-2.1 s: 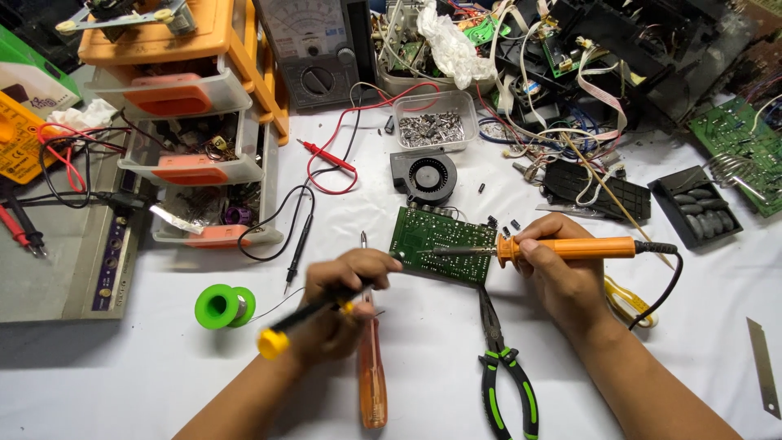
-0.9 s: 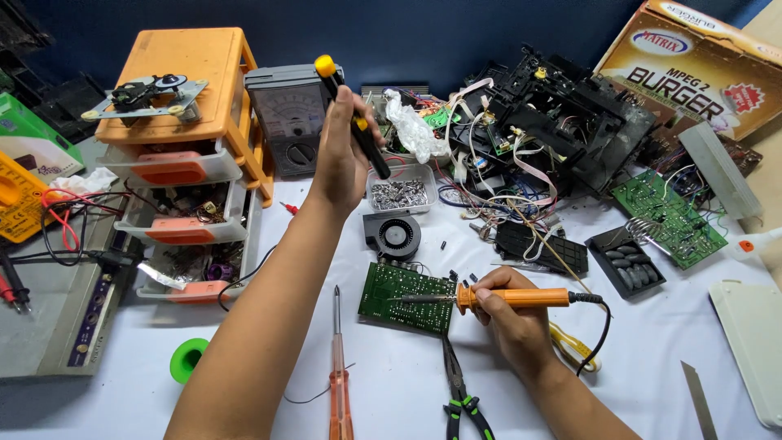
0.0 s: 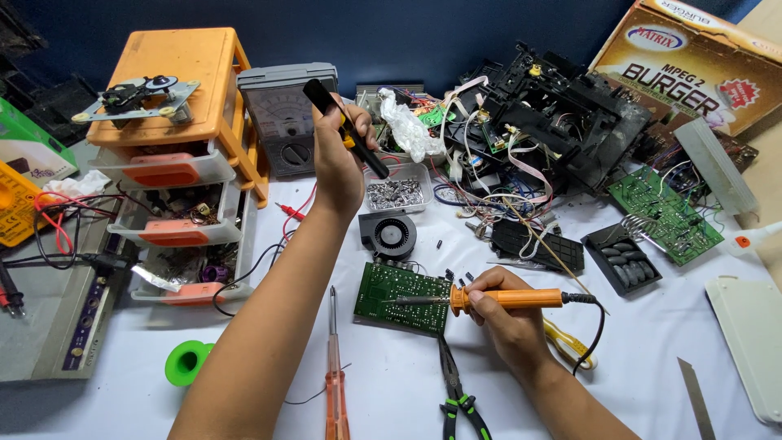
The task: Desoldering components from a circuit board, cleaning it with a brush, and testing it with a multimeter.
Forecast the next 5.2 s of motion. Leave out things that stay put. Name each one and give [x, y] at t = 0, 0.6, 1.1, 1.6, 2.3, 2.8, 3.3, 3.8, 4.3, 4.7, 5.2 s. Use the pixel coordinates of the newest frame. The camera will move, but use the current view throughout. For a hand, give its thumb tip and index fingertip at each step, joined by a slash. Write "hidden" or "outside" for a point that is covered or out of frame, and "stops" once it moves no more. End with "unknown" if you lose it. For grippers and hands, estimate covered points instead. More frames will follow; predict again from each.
black and yellow desoldering pump: [347, 130] [303, 273] [297, 335] [294, 330] [291, 330] [291, 329] [312, 356] [381, 371] [381, 399] [396, 410] [396, 410]
orange soldering iron: [483, 298] [543, 288] outside outside [734, 266] [716, 260] stops
green and brown circuit board with jacks: [402, 298] [402, 298] [402, 298] [402, 298] [402, 298] [402, 298] [394, 296] [440, 249] [421, 257] [397, 289] [373, 309]
left hand: [335, 110]/[348, 114] [329, 281]/[315, 268] [321, 341]/[327, 326] [306, 338]/[327, 317] [315, 337]/[332, 319] [319, 344]/[335, 310] [332, 355]/[363, 340] [381, 388]/[418, 393] outside/[410, 434] [366, 312]/[355, 268] [361, 319]/[347, 284]
right hand: [474, 295]/[470, 297] [532, 283]/[530, 280] outside outside [729, 256]/[736, 251] [434, 350]/[443, 294] [387, 333]/[388, 269] [427, 290]/[441, 225] [418, 303]/[418, 241] [406, 305]/[390, 266] [367, 351]/[363, 281]

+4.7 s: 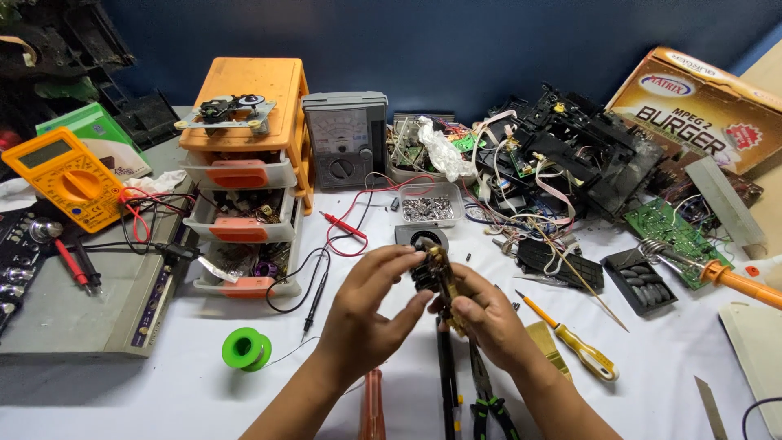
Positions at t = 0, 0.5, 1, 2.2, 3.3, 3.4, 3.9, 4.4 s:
green and brown circuit board with jacks: [440, 287] [416, 301] [417, 302] [417, 294] [387, 269] [389, 273] [411, 273] [384, 288]
yellow screwdriver: [567, 336] [567, 336] [567, 336] [567, 336] [552, 275] [496, 273] [485, 274] [467, 285]
left hand: [427, 295]/[421, 256] [416, 306]/[410, 271] [418, 310]/[407, 277] [412, 312]/[390, 242] [387, 289]/[340, 256] [391, 290]/[348, 258] [363, 273]/[391, 256] [342, 259]/[342, 285]
right hand: [453, 298]/[434, 267] [421, 334]/[410, 278] [423, 333]/[414, 282] [428, 352]/[431, 281] [520, 287]/[517, 268] [463, 298]/[461, 262] [462, 280]/[454, 271] [465, 290]/[459, 271]

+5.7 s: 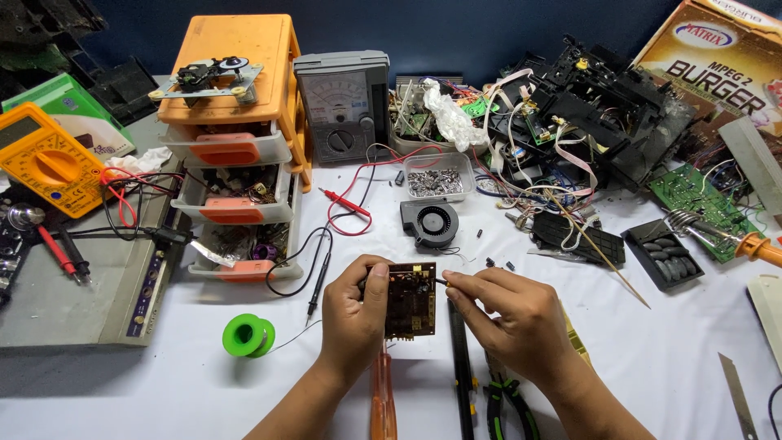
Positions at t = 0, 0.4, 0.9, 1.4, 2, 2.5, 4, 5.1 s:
green and brown circuit board with jacks: [403, 299] [405, 303] [403, 304] [405, 305] [400, 300] [402, 303] [423, 330] [411, 295]
yellow screwdriver: [489, 299] [490, 302] [488, 303] [489, 307] [487, 306] [486, 318] [483, 313] [528, 288]
left hand: [381, 268]/[393, 287] [384, 269]/[397, 287] [381, 266]/[390, 289] [384, 269]/[393, 292] [378, 264]/[384, 288] [382, 265]/[388, 289] [414, 280]/[438, 283] [371, 251]/[395, 242]
right hand: [453, 291]/[443, 276] [453, 297]/[444, 284] [452, 297]/[444, 283] [452, 302]/[443, 288] [453, 292]/[441, 280] [448, 310]/[439, 297] [443, 308]/[439, 283] [504, 249]/[483, 254]

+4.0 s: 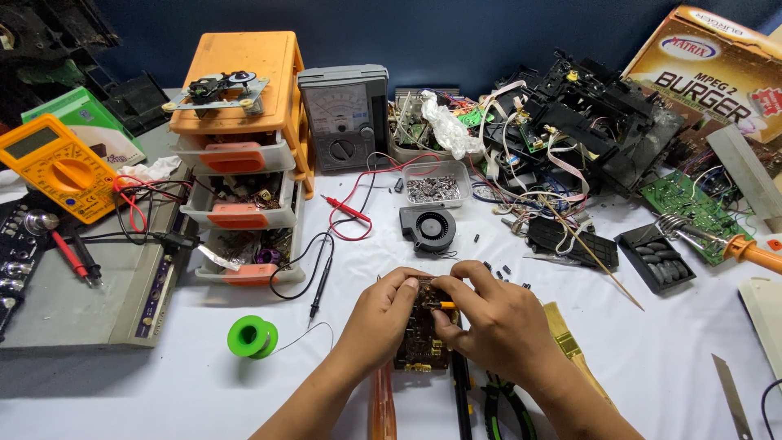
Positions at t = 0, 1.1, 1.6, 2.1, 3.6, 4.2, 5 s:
green and brown circuit board with jacks: [422, 328] [410, 296] [408, 284] [405, 277] [460, 242] [453, 248] [377, 215]
small green circuit board: hidden [484, 255] [480, 261] [480, 299] stops
yellow screwdriver: [479, 310] [520, 286] [522, 281] [519, 298] [517, 289] [513, 292] [608, 244]
left hand: [413, 280]/[436, 283] [372, 253]/[395, 245] [380, 259]/[382, 236] [373, 254]/[375, 228] [409, 279]/[405, 239] [414, 280]/[416, 246] [358, 249]/[363, 231]
right hand: [441, 307]/[437, 282] [499, 250]/[479, 255] [494, 253]/[484, 250] [488, 289]/[480, 293] [486, 253]/[494, 255] [479, 258]/[485, 260] [600, 236]/[575, 228]

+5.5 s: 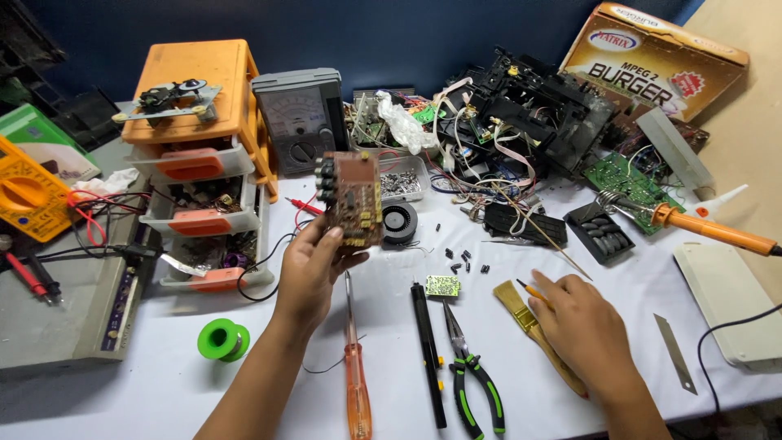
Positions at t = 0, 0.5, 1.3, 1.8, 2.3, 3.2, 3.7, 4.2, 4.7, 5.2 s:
green and brown circuit board with jacks: [351, 198] [373, 121] [397, 53] [396, 51] [405, 53] [402, 62] [391, 54] [390, 55] [386, 48] [382, 38]
wooden paintbrush: [538, 335] [540, 318] [432, 10] outside outside outside outside outside [437, 22] [436, 3]
left hand: [337, 231]/[347, 214] [363, 136]/[367, 130] [392, 62]/[405, 61] [390, 56]/[391, 59] [396, 62]/[406, 64] [394, 77]/[402, 71] [382, 75]/[369, 69] [383, 74]/[378, 65] [382, 68]/[378, 60] [383, 66]/[368, 58]
right hand: [536, 303]/[535, 273] [557, 342]/[559, 322] [448, 6]/[452, 6] outside outside outside outside outside [441, 31]/[440, 29] [434, 25]/[433, 18]

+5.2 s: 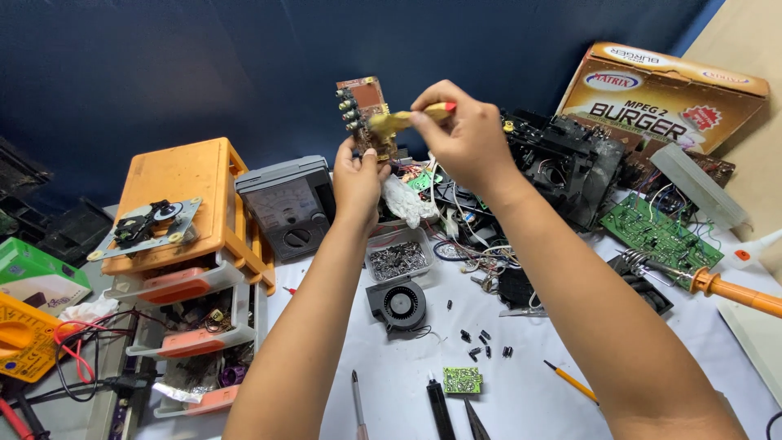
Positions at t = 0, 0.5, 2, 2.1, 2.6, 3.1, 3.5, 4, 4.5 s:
green and brown circuit board with jacks: [365, 119] [350, 118] [363, 263] [362, 291] [375, 333] [389, 356] [401, 382] [412, 360] [410, 351]
wooden paintbrush: [412, 119] [418, 133] [544, 322] [568, 380] outside outside stops
left hand: [370, 148]/[354, 137] [355, 150]/[337, 142] [351, 304]/[352, 274] [349, 335]/[352, 299] [359, 377]/[359, 342] [367, 391]/[375, 362] [363, 400]/[384, 380] [365, 396]/[366, 345] [367, 393]/[363, 347]
right hand: [415, 119]/[413, 112] [418, 138]/[415, 136] [512, 281]/[500, 285] [544, 351]/[526, 351] outside [491, 392]/[483, 347] [451, 364]/[432, 338] [462, 354]/[457, 336] [458, 358]/[454, 332]

